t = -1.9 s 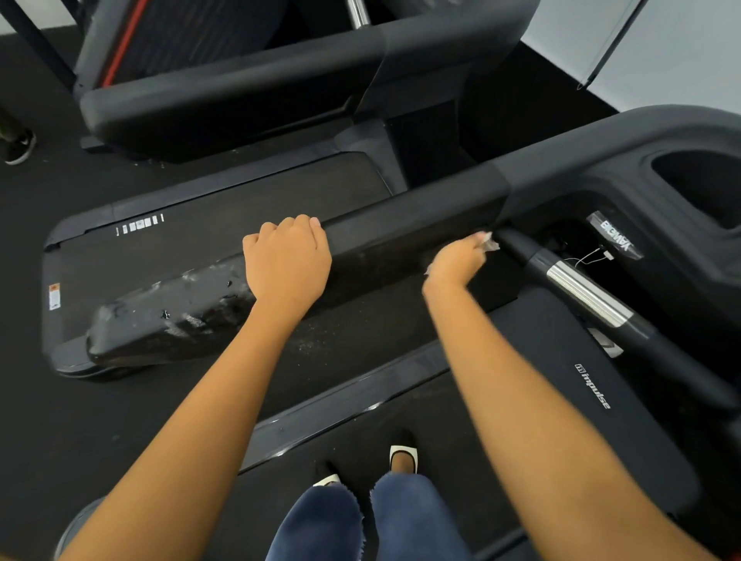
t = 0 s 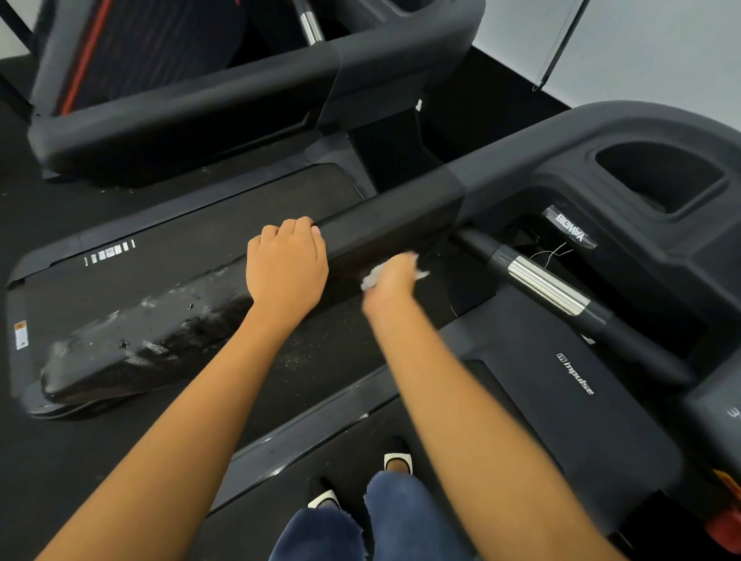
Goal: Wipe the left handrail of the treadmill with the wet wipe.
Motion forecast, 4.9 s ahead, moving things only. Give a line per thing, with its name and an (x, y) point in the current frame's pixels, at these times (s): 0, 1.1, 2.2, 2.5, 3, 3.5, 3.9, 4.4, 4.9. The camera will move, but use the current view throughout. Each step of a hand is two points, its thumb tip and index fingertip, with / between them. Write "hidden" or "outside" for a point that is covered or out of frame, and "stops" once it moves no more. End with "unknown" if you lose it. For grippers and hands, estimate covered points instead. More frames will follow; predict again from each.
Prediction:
white wet wipe: (382, 274) (402, 261) (444, 238) (425, 245) (436, 228) (311, 232) (365, 218) (386, 218) (377, 215)
left hand: (309, 229)/(303, 235) (308, 230)/(303, 233) (309, 233)/(303, 233) (306, 234)/(302, 235) (308, 234)/(304, 238) (214, 253)/(218, 260) (165, 281)/(176, 286) (109, 318)/(112, 306) (112, 316)/(120, 304)
right hand: (393, 265)/(387, 267) (425, 241)/(406, 239) (436, 236)/(442, 238) (425, 242)/(418, 244) (435, 229)/(435, 233) (246, 254)/(259, 269) (289, 237)/(312, 245) (328, 219)/(341, 219) (318, 222)/(332, 235)

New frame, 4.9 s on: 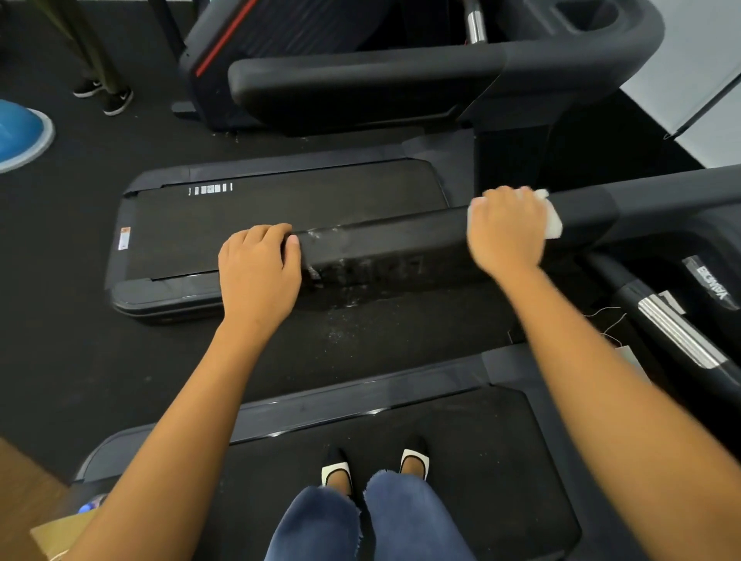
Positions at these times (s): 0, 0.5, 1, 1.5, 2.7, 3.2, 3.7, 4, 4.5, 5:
white wet wipe: (537, 214) (469, 222) (486, 220) (427, 226) (366, 242) (319, 236) (304, 238) (397, 225) (344, 242) (337, 243)
left hand: (286, 236)/(286, 229) (281, 235)/(283, 232) (280, 238)/(284, 237) (280, 238)/(283, 232) (276, 237)/(281, 228) (248, 241)/(259, 229) (234, 249)/(244, 234) (232, 251)/(244, 234) (231, 254)/(241, 233) (225, 258)/(236, 235)
right hand: (479, 205)/(478, 222) (453, 209)/(455, 216) (457, 205)/(460, 216) (399, 209)/(405, 229) (344, 238)/(346, 228) (323, 236)/(326, 248) (296, 247)/(296, 252) (359, 233)/(354, 245) (312, 244)/(320, 244) (289, 245)/(299, 242)

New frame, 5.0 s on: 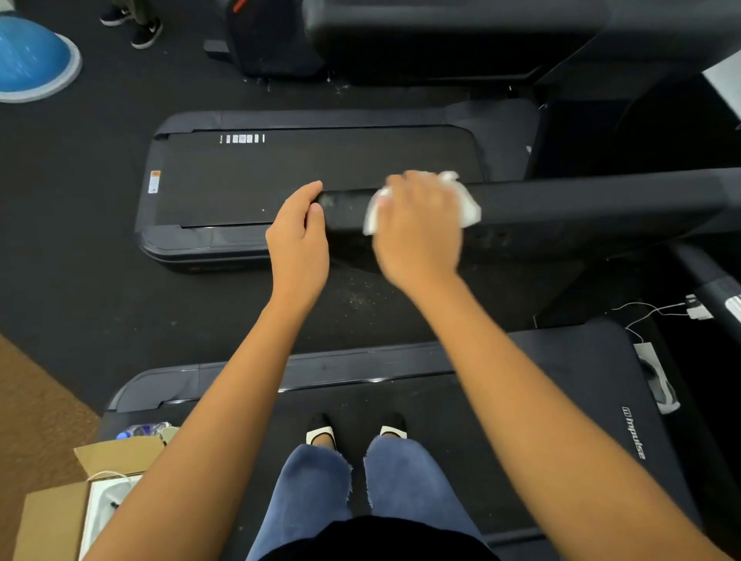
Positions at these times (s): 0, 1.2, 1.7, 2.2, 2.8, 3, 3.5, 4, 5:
white wet wipe: (425, 204) (348, 197) (422, 209) (406, 210) (509, 229) (526, 240) (582, 234) (588, 232) (437, 261)
left hand: (308, 207)/(317, 184) (278, 220)/(321, 223) (302, 202)/(324, 205) (350, 187)/(354, 183) (361, 197)/(360, 178) (371, 197)/(368, 179) (412, 205)/(413, 173) stops
right hand: (377, 200)/(381, 199) (310, 225)/(323, 204) (412, 224)/(409, 198) (396, 232)/(402, 196) (504, 235)/(547, 236) (502, 237)/(514, 259) (581, 244)/(563, 247) (598, 237)/(578, 234) (453, 260)/(429, 256)

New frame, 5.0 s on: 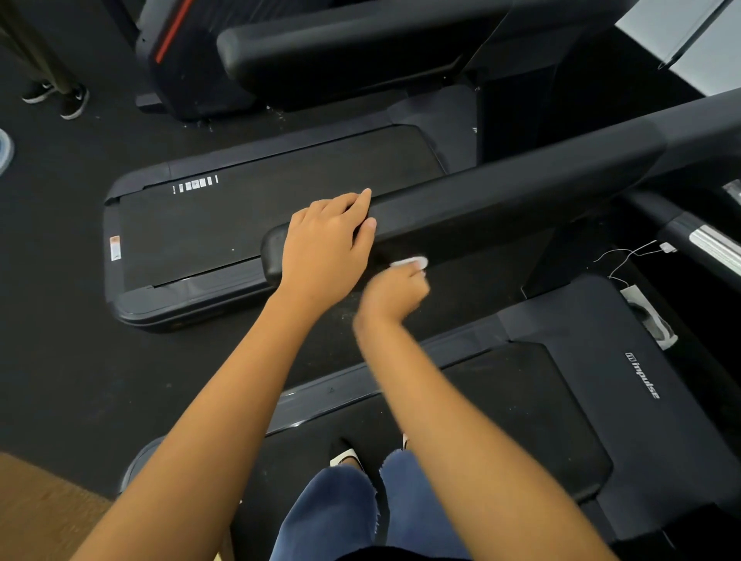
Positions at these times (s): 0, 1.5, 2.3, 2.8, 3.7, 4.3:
white wet wipe: (410, 265) (361, 291) (462, 238) (356, 262) (330, 223) (359, 220)
left hand: (365, 217)/(364, 189) (360, 228)/(358, 195) (345, 222)/(350, 190) (304, 234)/(313, 207) (287, 233)/(303, 210) (286, 236)/(299, 210)
right hand: (425, 260)/(402, 261) (368, 287)/(351, 280) (461, 244)/(437, 238) (335, 280)/(371, 243) (304, 264)/(308, 227) (356, 241)/(356, 206)

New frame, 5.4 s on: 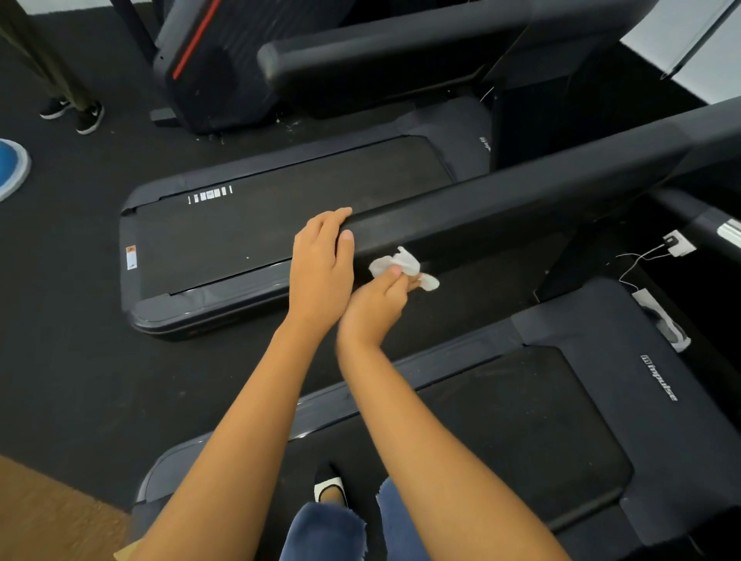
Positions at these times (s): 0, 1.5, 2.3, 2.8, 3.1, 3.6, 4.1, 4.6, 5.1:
white wet wipe: (403, 267) (463, 270) (432, 249) (507, 235) (585, 199) (510, 179) (507, 175) (554, 197) (490, 173)
left hand: (343, 231)/(347, 209) (367, 236)/(354, 203) (395, 225)/(383, 200) (410, 210)/(402, 187) (433, 201)/(423, 179) (490, 179)/(481, 176) (469, 177)/(470, 194) (395, 189)/(393, 184) (346, 216)/(355, 215)
right hand: (406, 263)/(403, 263) (445, 275)/(438, 273) (444, 261)/(432, 255) (497, 254)/(477, 248) (578, 215)/(552, 218) (540, 173)/(514, 168) (559, 163)/(527, 163) (536, 180)/(537, 174) (464, 187)/(461, 186)

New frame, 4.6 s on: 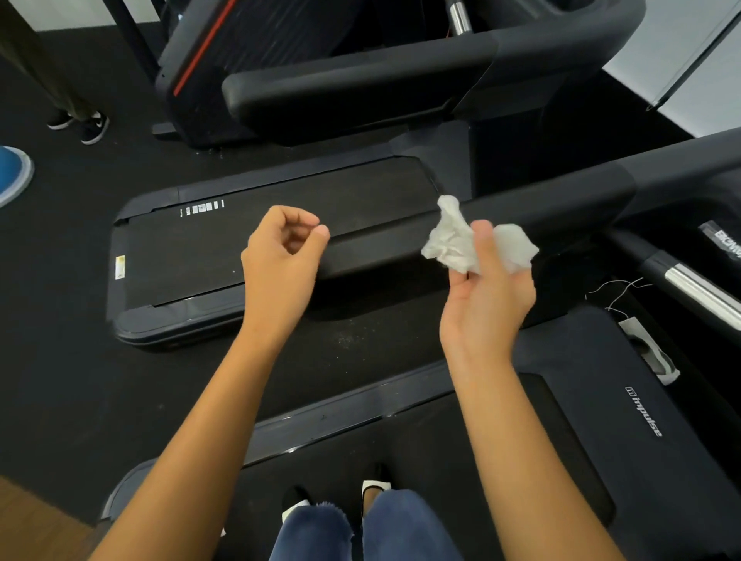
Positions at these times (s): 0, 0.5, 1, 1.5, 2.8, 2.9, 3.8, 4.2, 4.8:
white wet wipe: (475, 243) (426, 213) (403, 222) (325, 257) (505, 269) (428, 288) (342, 330) (344, 237) (407, 294)
left hand: (318, 229)/(315, 224) (278, 250)/(288, 249) (278, 252)/(285, 237) (274, 252)/(286, 237) (347, 254)/(343, 222) (348, 254)/(343, 223) (344, 254)/(342, 222) (271, 259)/(282, 242) (256, 254)/(279, 247)
right hand: (455, 226)/(461, 219) (400, 225)/(400, 223) (368, 246)/(376, 226) (324, 268)/(327, 239) (484, 269)/(466, 266) (435, 278)/(415, 270) (362, 316)/(344, 311) (302, 262)/(316, 237) (376, 288)/(410, 292)

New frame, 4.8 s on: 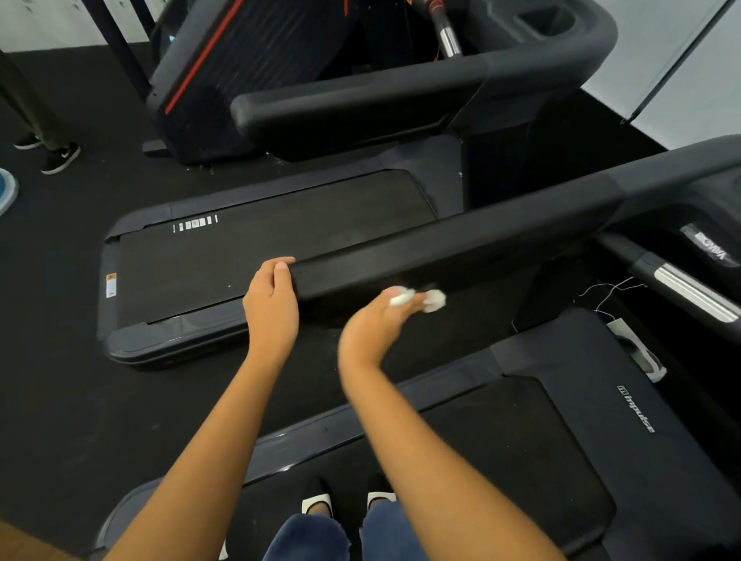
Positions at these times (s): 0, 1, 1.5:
white wet wipe: (419, 300) (338, 242) (308, 257)
left hand: (276, 265)/(296, 258) (245, 240)/(267, 229) (262, 227)/(281, 218)
right hand: (390, 294)/(420, 298) (306, 260)/(310, 267) (276, 299)/(280, 277)

